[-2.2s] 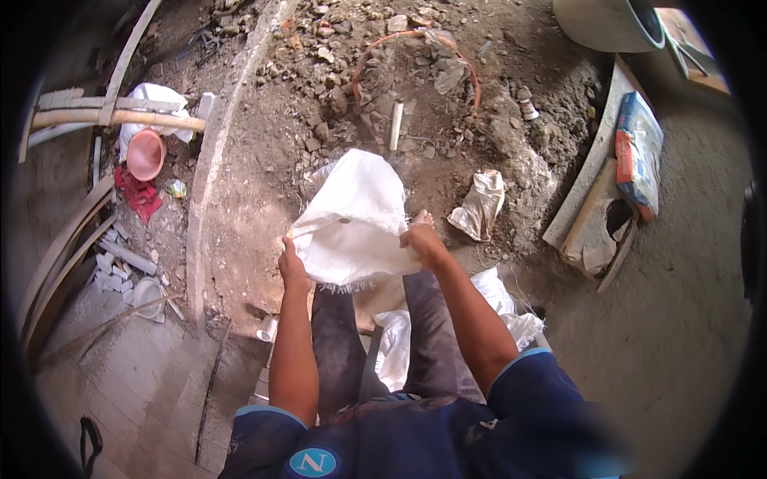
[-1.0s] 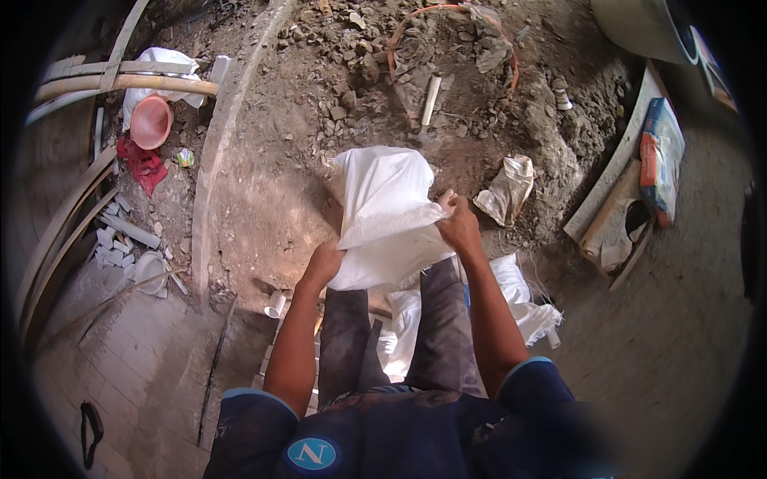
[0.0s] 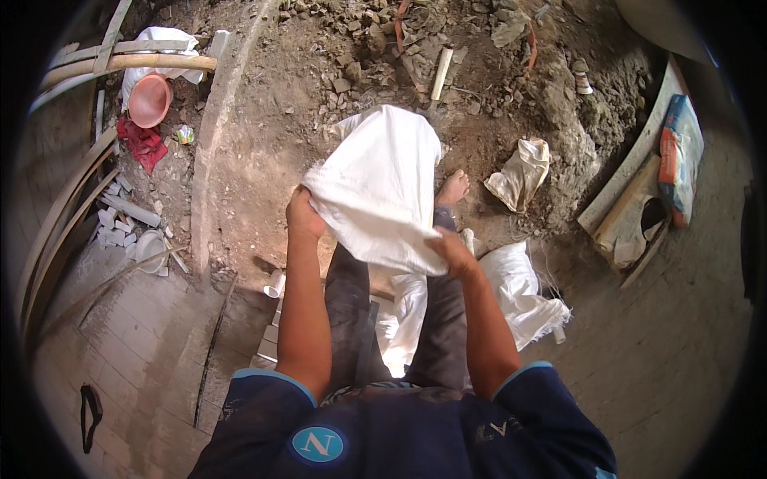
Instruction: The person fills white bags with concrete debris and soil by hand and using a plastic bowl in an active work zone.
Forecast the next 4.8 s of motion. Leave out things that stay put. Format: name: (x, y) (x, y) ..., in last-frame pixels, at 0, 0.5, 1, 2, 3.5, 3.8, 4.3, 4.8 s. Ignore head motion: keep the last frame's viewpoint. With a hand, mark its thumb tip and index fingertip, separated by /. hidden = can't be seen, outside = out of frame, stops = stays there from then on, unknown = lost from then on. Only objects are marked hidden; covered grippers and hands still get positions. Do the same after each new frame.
left hand: (312, 186)/(323, 177) (334, 233)/(335, 224) (323, 221)/(324, 230) (305, 195)/(313, 189) (321, 177)/(339, 176) (324, 180)/(340, 177) (322, 215)/(305, 213) (339, 225)/(352, 213)
right hand: (428, 239)/(423, 236) (422, 234)/(428, 244) (409, 224)/(424, 220) (404, 254)/(411, 250) (439, 186)/(461, 184) (412, 232)/(431, 222) (415, 232)/(410, 218) (428, 224)/(436, 217)

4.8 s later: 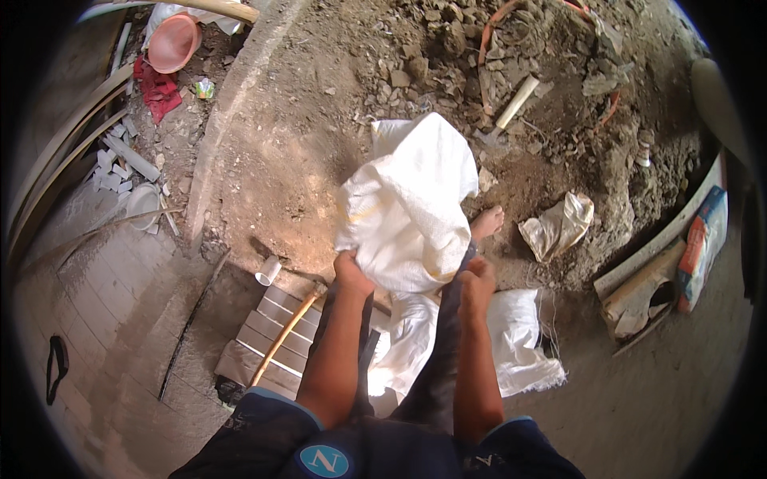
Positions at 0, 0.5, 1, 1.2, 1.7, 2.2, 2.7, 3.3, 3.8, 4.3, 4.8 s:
white woven sack with yellow stripe: (410, 204) (410, 201) (414, 209) (404, 227) (408, 220) (412, 217) (399, 223) (329, 128) (355, 74) (398, 62) (408, 55)
left hand: (361, 244)/(377, 232) (358, 244)/(330, 219) (372, 243)/(369, 223) (349, 283)/(351, 270) (344, 246)/(350, 237) (372, 252)/(368, 228) (327, 224)/(340, 224) (258, 138)/(302, 137) (287, 91)/(310, 100) (303, 81)/(328, 91) (300, 94)/(292, 100)
right hand: (459, 267)/(469, 258) (451, 230)/(449, 219) (439, 268)/(441, 266) (435, 299)/(437, 298) (441, 264)/(444, 256) (438, 263)/(447, 254) (447, 250)/(436, 245) (368, 45)/(394, 57) (409, 26)/(459, 22) (511, 53)/(508, 56) (507, 170)/(523, 165)

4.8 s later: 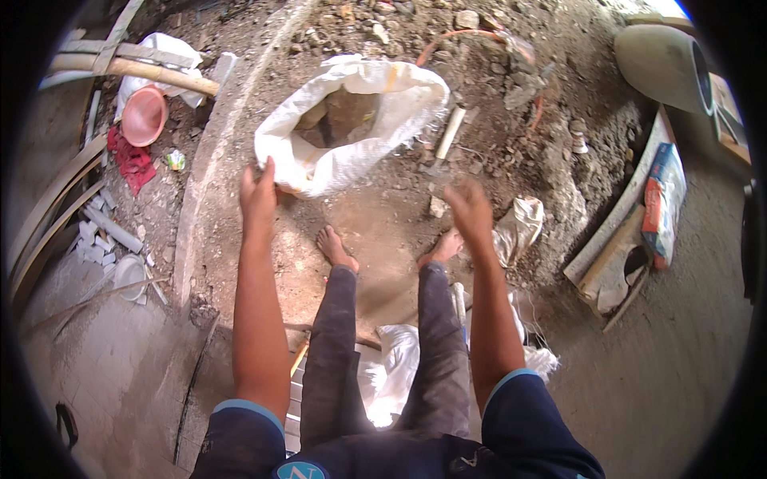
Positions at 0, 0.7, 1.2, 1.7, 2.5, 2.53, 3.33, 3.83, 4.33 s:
hammer with white pipe handle: (448, 137) (448, 137) (448, 137) (459, 157) (293, 301) (302, 286) (300, 272) stops
left hand: (269, 164)/(261, 168) (351, 340)/(330, 330) (351, 331)/(324, 319) (349, 326)/(324, 315) (363, 323)/(340, 314) (369, 318)/(347, 309) (342, 318)/(321, 310) (331, 313)/(324, 311) (322, 317)/(313, 313)
right hand: (445, 195)/(460, 187) (466, 233)/(470, 237) (446, 134)/(456, 138) (449, 160)/(455, 162) (301, 278)/(313, 277) (306, 280)/(317, 277) (447, 253)/(447, 256) (537, 124)/(542, 130) (531, 99)/(539, 108)

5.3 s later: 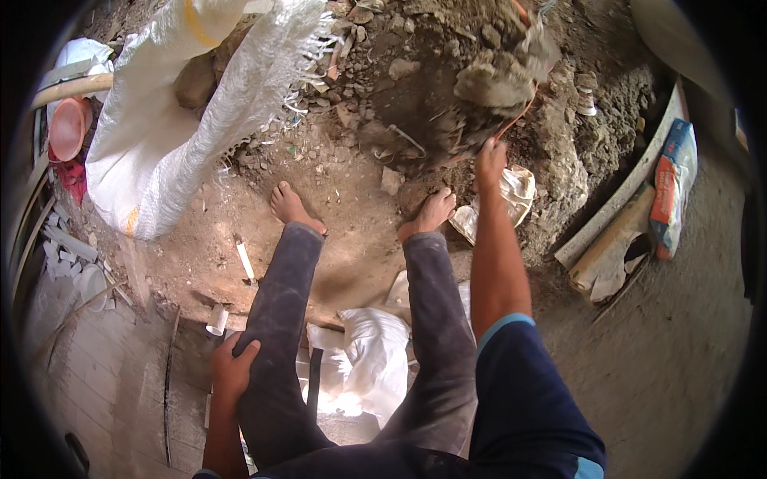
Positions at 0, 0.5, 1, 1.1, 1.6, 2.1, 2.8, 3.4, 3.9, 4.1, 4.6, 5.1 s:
orange plastic scoop bowl: (437, 78) (427, 124) (422, 124) (422, 124) (420, 127) (408, 141) (403, 156) (403, 151) (407, 150) (400, 152) (409, 153) (392, 164)
left hand: (255, 344)/(250, 336) (257, 339)/(249, 332) (358, 231)/(353, 231) (360, 205)/(365, 216) (358, 201)/(384, 196) (341, 186)/(354, 191) (305, 180)/(294, 184) (310, 180)/(331, 183) (314, 179)/(321, 184) (310, 183)/(317, 187) (312, 178)/(331, 182) (304, 180)/(315, 191)
right hand: (491, 138)/(490, 143) (406, 212)/(400, 214) (511, 97)/(517, 105) (503, 42)/(509, 46) (471, 44)/(478, 49) (498, 93)/(497, 101) (506, 149)/(503, 159) (478, 91)/(484, 104) (484, 97)/(477, 98) (481, 98)/(469, 101) (485, 91)/(473, 95) (470, 107)/(464, 126)

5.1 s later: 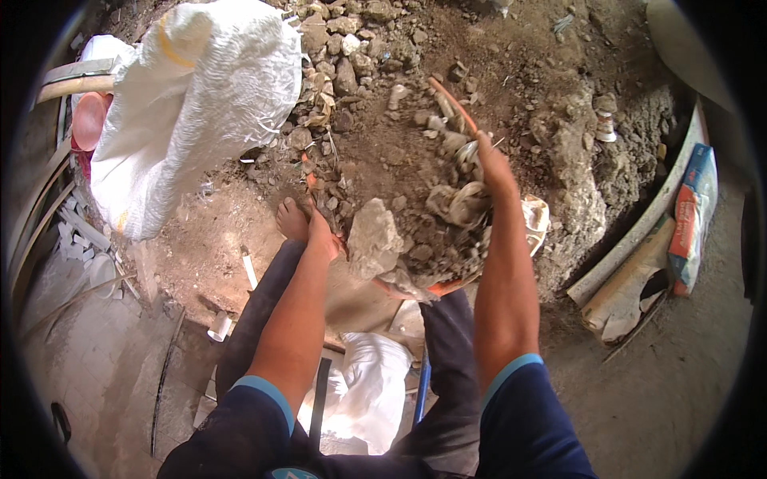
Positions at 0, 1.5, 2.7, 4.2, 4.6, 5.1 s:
orange plastic scoop bowl: (398, 189) (292, 355) (325, 221) (304, 184) (310, 180) (325, 175)
left hand: (309, 199)/(322, 211) (178, 363)/(216, 342) (209, 258)/(247, 251) (219, 198)/(245, 194) (219, 192)/(243, 187) (196, 141)/(211, 144)
right hand: (481, 132)/(477, 152) (508, 381)/(472, 372) (503, 221)/(471, 229) (398, 140)/(394, 168) (404, 128)/(398, 148) (403, 115)/(420, 127)

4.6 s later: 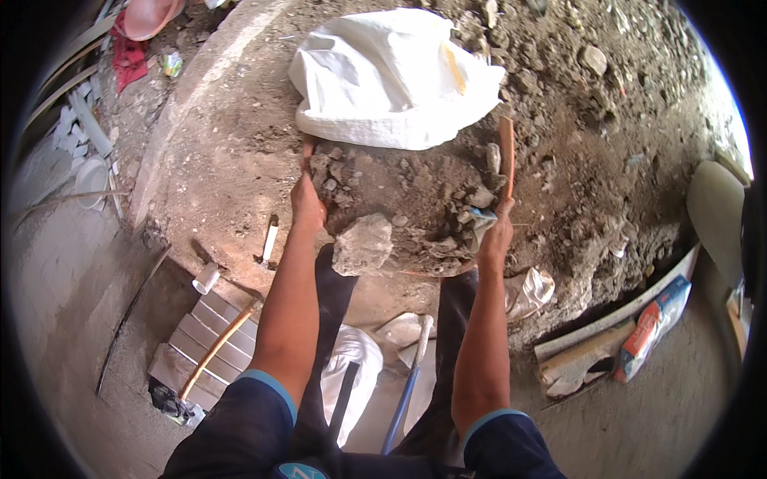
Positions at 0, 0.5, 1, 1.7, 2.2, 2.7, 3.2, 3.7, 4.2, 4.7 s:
white woven sack with yellow stripe: (393, 81) (386, 82) (387, 83) (418, 76) (432, 85) (439, 81) (446, 104) (434, 113) (462, 109) (472, 129)
orange plastic scoop bowl: (410, 201) (420, 199) (427, 201) (425, 194) (425, 185) (433, 194) (434, 227) (395, 208) (423, 213) (423, 218)
left hand: (299, 161)/(321, 164) (305, 98)/(310, 106) (315, 131)/(318, 132) (451, 122)/(444, 94) (459, 116)/(448, 106) (483, 109)/(475, 105) (505, 172)/(496, 168) (499, 203)/(489, 198) (515, 119)/(517, 102) (512, 118)/(498, 116)
right hand: (509, 201)/(486, 205) (521, 198)/(511, 199) (524, 202)/(500, 204) (514, 186)/(496, 194) (502, 127)/(487, 126) (508, 156)/(491, 134) (493, 164)/(488, 145) (510, 153)/(493, 151) (488, 170)/(481, 164) (485, 157)/(478, 140)

